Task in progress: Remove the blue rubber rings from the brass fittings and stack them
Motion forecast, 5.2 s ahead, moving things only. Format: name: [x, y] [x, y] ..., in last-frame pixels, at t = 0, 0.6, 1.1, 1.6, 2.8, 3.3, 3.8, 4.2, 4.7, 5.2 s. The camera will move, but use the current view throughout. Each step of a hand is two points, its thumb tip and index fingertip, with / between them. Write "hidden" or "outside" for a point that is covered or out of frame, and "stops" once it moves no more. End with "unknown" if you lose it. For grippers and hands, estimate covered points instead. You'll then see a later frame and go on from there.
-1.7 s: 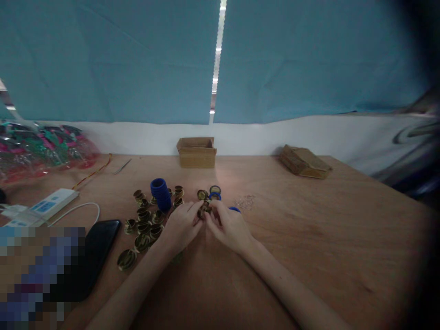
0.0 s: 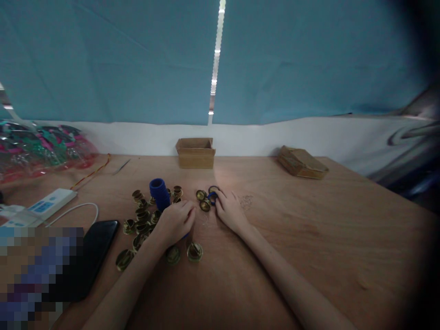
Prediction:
round brass fitting: [214, 190] [215, 186] [202, 201] [204, 205] [201, 209] [201, 209] [200, 211] [199, 205] [208, 208] [207, 204]
blue rubber ring: [214, 191] [215, 186] [202, 204] [204, 204] [201, 206] [201, 206] [199, 209] [197, 203] [206, 211] [191, 203]
left hand: [193, 209]/[196, 211] [194, 208]/[197, 205] [200, 208]/[200, 200] [204, 208]/[205, 208] [213, 222]/[207, 206] [212, 223]/[209, 206] [209, 219]/[207, 207] [202, 209]/[202, 197] [207, 213]/[205, 207] [188, 195]/[187, 198]
right hand: [219, 199]/[212, 191] [219, 202]/[214, 183] [206, 211]/[201, 201] [207, 209]/[208, 204] [209, 209]/[209, 205] [209, 210]/[210, 209] [207, 214]/[206, 217] [210, 207]/[207, 203] [211, 202]/[213, 210] [216, 197]/[220, 204]

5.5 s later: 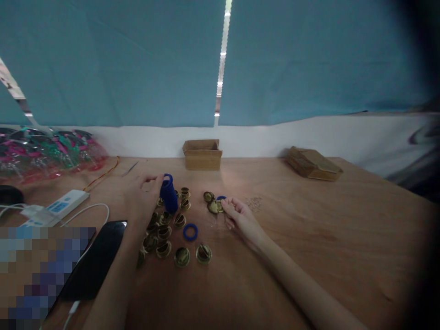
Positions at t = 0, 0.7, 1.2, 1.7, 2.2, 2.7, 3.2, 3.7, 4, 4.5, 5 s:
round brass fitting: [214, 207] [213, 209] [217, 209] [212, 210] [212, 214] [212, 216] [209, 213] [207, 225] [207, 229] [204, 228] [204, 232]
left hand: [161, 175]/[159, 179] [192, 191]/[191, 196] [213, 203]/[220, 202] [213, 207]/[215, 199] [218, 211]/[221, 204] [214, 208]/[219, 203] [217, 215]/[215, 207] [217, 233]/[216, 226] [217, 237]/[216, 231] [212, 225]/[214, 229] [199, 210]/[198, 215]
right hand: [222, 200]/[226, 208] [218, 202]/[224, 209] [214, 214]/[220, 216] [211, 214]/[216, 219] [214, 216]/[216, 227] [214, 213]/[218, 228] [247, 196]/[248, 205] [254, 199]/[251, 203] [239, 203]/[235, 204] [222, 219]/[213, 205] [216, 222]/[209, 210]

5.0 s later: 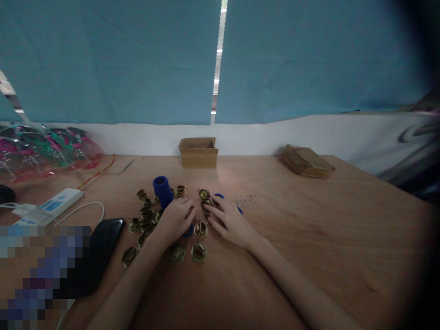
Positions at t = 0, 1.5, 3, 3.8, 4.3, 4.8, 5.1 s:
blue rubber ring: [238, 212] [238, 212] [235, 212] [220, 197] [210, 200] [207, 203] [206, 204]
left hand: [194, 208]/[194, 213] [204, 204]/[207, 210] [199, 200]/[199, 202] [204, 200]/[204, 196] [210, 208]/[204, 199] [211, 209]/[209, 201] [208, 206]/[209, 200]
right hand: [212, 219]/[204, 207] [209, 217]/[205, 199] [230, 214]/[234, 210] [227, 193]/[223, 196] [214, 204]/[214, 196] [210, 212]/[207, 196] [209, 215]/[206, 196]

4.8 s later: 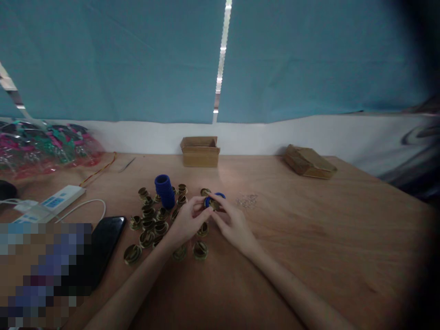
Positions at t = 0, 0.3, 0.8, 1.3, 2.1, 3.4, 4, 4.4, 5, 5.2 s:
round brass fitting: [212, 204] [211, 207] [213, 209] [211, 210] [214, 209] [211, 204] [204, 204] [200, 197] stops
left hand: [213, 208]/[211, 200] [210, 205]/[211, 200] [210, 206]/[215, 200] [208, 206]/[214, 202] [212, 208]/[218, 201] [210, 207]/[211, 199] [210, 206]/[207, 197] [206, 202]/[203, 192] stops
right hand: [212, 211]/[209, 195] [211, 215]/[208, 195] [220, 204]/[211, 197] [217, 205]/[212, 209] [219, 201]/[217, 210] [217, 204]/[213, 205] [215, 211]/[209, 204] [215, 224]/[214, 217] [209, 221]/[209, 216] [209, 221]/[211, 217]

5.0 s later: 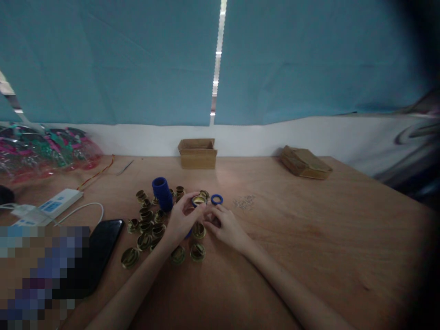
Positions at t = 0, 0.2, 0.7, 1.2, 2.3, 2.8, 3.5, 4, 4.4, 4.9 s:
round brass fitting: [199, 200] [199, 201] [200, 201] [201, 201] [208, 210] [209, 212] [210, 215] stops
blue rubber ring: [198, 203] [198, 204] [199, 204] [200, 204] [206, 210] [207, 212] stops
left hand: [204, 204]/[201, 194] [205, 205]/[203, 195] [205, 205]/[203, 195] [206, 205]/[204, 194] [213, 219]/[209, 199] [215, 223]/[210, 201] [217, 226]/[215, 205] [213, 223]/[213, 208] [211, 221]/[211, 211] [210, 219]/[210, 213]
right hand: [207, 223]/[206, 217] [207, 223]/[209, 219] [206, 222]/[206, 214] [207, 221]/[207, 218] [220, 205]/[222, 208] [223, 202]/[222, 206] [218, 207]/[218, 208] [213, 211]/[217, 211] stops

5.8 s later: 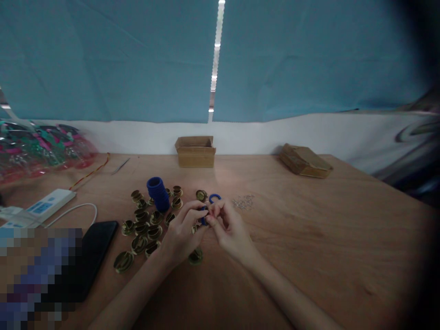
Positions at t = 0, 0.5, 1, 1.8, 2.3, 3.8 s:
round brass fitting: [203, 217] [207, 212] [206, 215] [200, 217] [201, 226] [267, 203]
blue rubber ring: [203, 217] [205, 212] [206, 218] [201, 217] [200, 228] [265, 207]
left hand: [206, 222]/[208, 215] [211, 220]/[210, 206] [202, 210]/[211, 202] [208, 222]/[206, 206] [210, 230]/[213, 215] [198, 214]/[200, 219]
right hand: [208, 215]/[216, 218] [210, 209]/[210, 212] [211, 208]/[214, 213] [214, 211]/[215, 205] [208, 222]/[203, 223] [203, 196]/[202, 194]

